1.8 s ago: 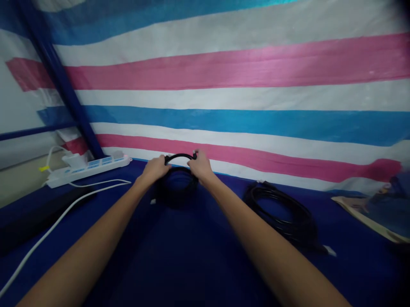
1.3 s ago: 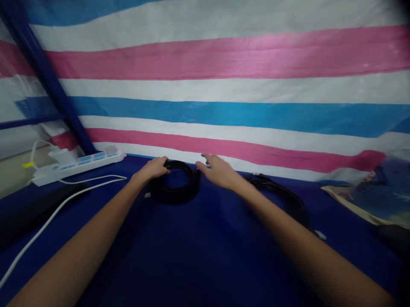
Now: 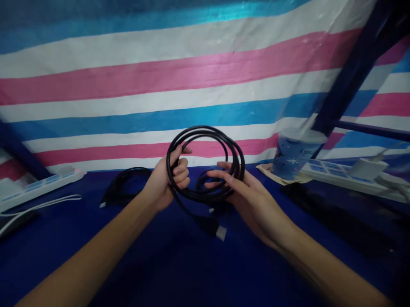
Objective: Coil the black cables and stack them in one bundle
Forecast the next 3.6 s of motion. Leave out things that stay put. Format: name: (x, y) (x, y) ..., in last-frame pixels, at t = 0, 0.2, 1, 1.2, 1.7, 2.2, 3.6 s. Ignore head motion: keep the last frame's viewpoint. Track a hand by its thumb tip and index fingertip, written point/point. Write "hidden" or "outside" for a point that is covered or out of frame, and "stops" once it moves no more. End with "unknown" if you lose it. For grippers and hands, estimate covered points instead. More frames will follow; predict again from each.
black HDMI cable: (206, 166) (191, 182) (185, 220) (183, 236) (160, 127) (179, 150) (173, 140)
left hand: (184, 143)/(193, 149) (164, 165)/(173, 164) unknown
right hand: (224, 173)/(218, 164) (220, 182)/(211, 184) (266, 229)/(260, 213) (170, 242)/(170, 190) (161, 157)/(165, 112) (178, 127)/(181, 136) (146, 169)/(143, 172)

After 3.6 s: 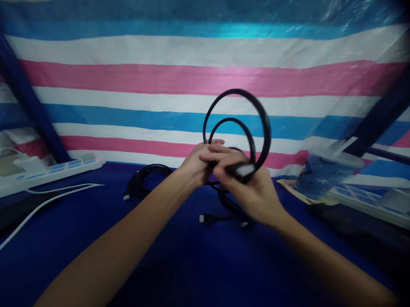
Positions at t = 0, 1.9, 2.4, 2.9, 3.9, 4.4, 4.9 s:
black HDMI cable: (236, 145) (138, 182) (148, 180) hidden outside hidden hidden
left hand: (221, 145)/(223, 144) (121, 168)/(113, 166) (136, 174)/(141, 173) (241, 238)/(250, 232) (202, 260)/(201, 259) outside outside

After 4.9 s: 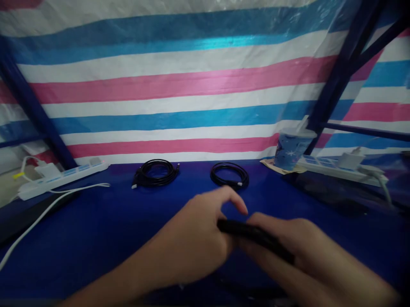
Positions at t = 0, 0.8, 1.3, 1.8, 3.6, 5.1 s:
black HDMI cable: (253, 243) (225, 198) (181, 166) (160, 170) (156, 172) (156, 172)
black HDMI cable: (229, 176) (229, 176) (229, 176) (229, 176) (226, 193) (210, 175)
left hand: (233, 232)/(240, 219) (205, 168)/(197, 169) (166, 168)/(164, 165) (154, 170)/(153, 162) (197, 156)/(206, 160) (196, 164)/(197, 162)
right hand: (243, 242)/(243, 249) (240, 200)/(227, 198) (187, 170)/(187, 171) unknown

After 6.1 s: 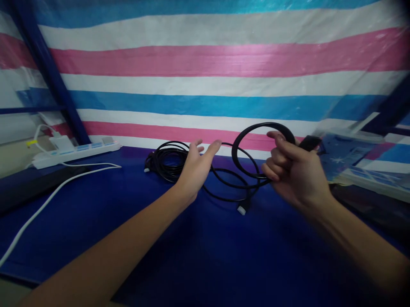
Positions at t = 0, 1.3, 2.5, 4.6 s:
black HDMI cable: (256, 162) (247, 179) (239, 183) (241, 177)
left hand: (223, 139)/(215, 142) (252, 156)/(255, 162) (253, 176)/(246, 173) (180, 151)/(185, 149)
right hand: (270, 136)/(267, 135) (247, 166)/(248, 133) (239, 167)/(248, 141) (242, 166)/(243, 166)

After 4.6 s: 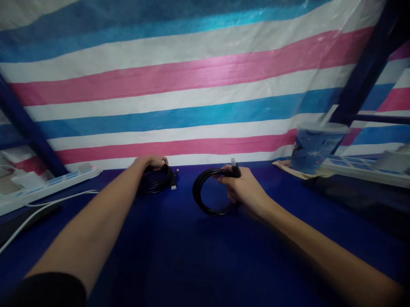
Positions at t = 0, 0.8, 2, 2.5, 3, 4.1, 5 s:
black HDMI cable: (216, 191) (223, 194) (150, 171) (155, 172) hidden hidden hidden
coiled black cable bundle: (155, 178) (155, 178) (155, 178) (154, 178) (189, 185) (204, 171) (201, 179)
left hand: (161, 167)/(167, 164) (228, 188)/(219, 187) (146, 173)/(134, 165) (146, 171)/(146, 166) (184, 177)/(184, 172) (193, 173)/(195, 154) (195, 171)/(189, 167)

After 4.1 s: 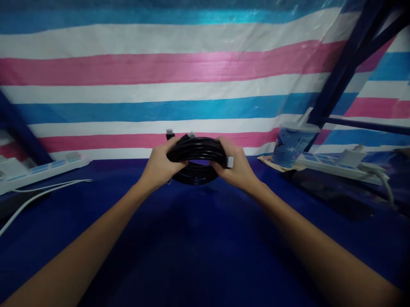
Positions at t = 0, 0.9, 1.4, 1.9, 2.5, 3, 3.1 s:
coiled black cable bundle: (197, 159) (195, 166) (193, 173) (191, 165) (195, 167) (189, 188) (192, 177)
left hand: (187, 162)/(190, 145) (189, 160)/(184, 156) (187, 181)/(183, 178) (184, 163)/(184, 159) (185, 177)/(185, 167) (174, 188)/(171, 191) (180, 178)/(179, 176)
right hand: (212, 161)/(212, 154) (202, 162)/(205, 153) (204, 175)/(200, 155) (208, 164)/(201, 145) (207, 164)/(205, 154) (200, 176)/(200, 167) (203, 171)/(202, 162)

